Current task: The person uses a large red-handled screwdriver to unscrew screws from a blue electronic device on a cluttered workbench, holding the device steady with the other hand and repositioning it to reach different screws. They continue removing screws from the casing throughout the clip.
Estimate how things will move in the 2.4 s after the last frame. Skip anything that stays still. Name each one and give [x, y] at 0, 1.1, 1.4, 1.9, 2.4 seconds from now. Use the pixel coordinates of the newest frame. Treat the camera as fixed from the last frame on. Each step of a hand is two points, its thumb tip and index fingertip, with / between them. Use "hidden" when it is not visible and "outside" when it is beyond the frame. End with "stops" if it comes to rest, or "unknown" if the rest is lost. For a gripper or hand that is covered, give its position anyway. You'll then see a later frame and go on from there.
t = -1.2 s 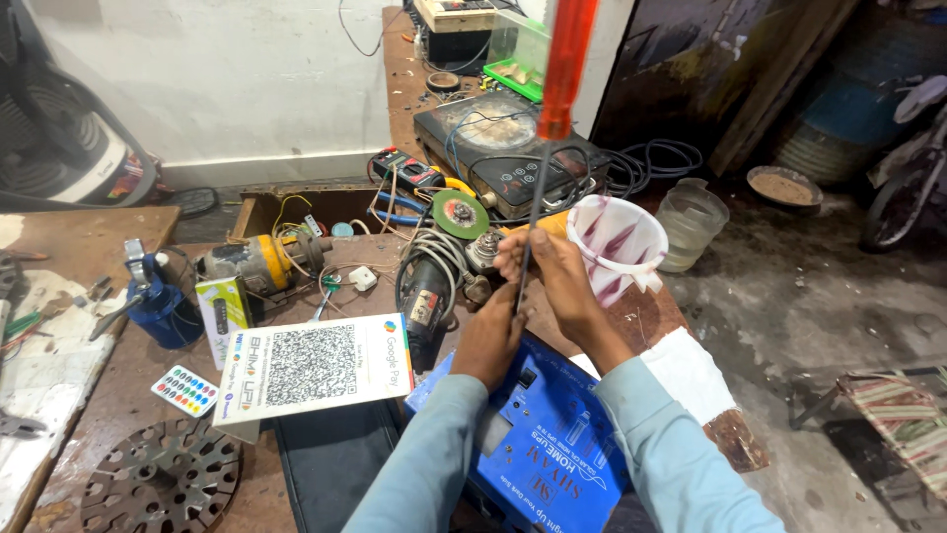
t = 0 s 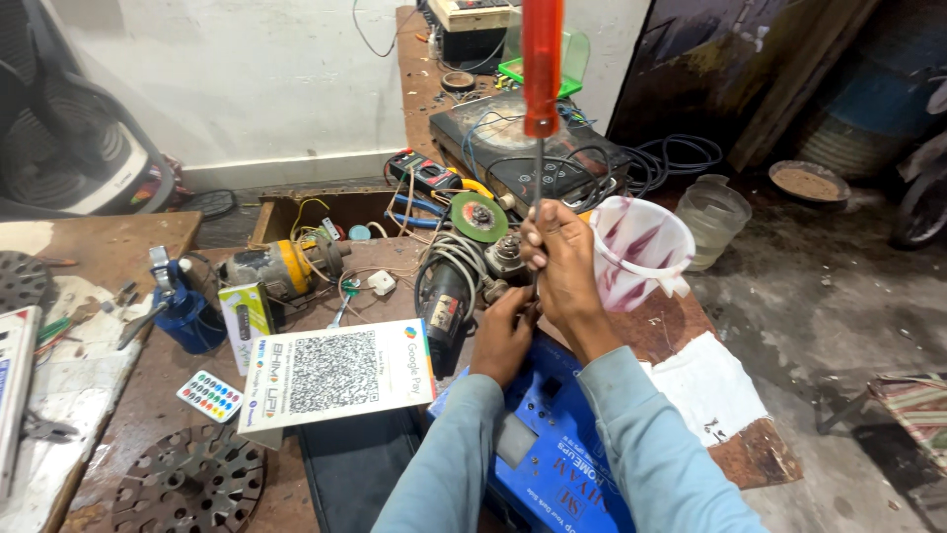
large red-handled screwdriver: [540, 133] [567, 140] [597, 137] [617, 142] [599, 140]
right hand: [550, 204]/[532, 220] [560, 218]/[547, 228] [588, 206]/[562, 234] [576, 229]/[566, 235] [577, 219]/[551, 242]

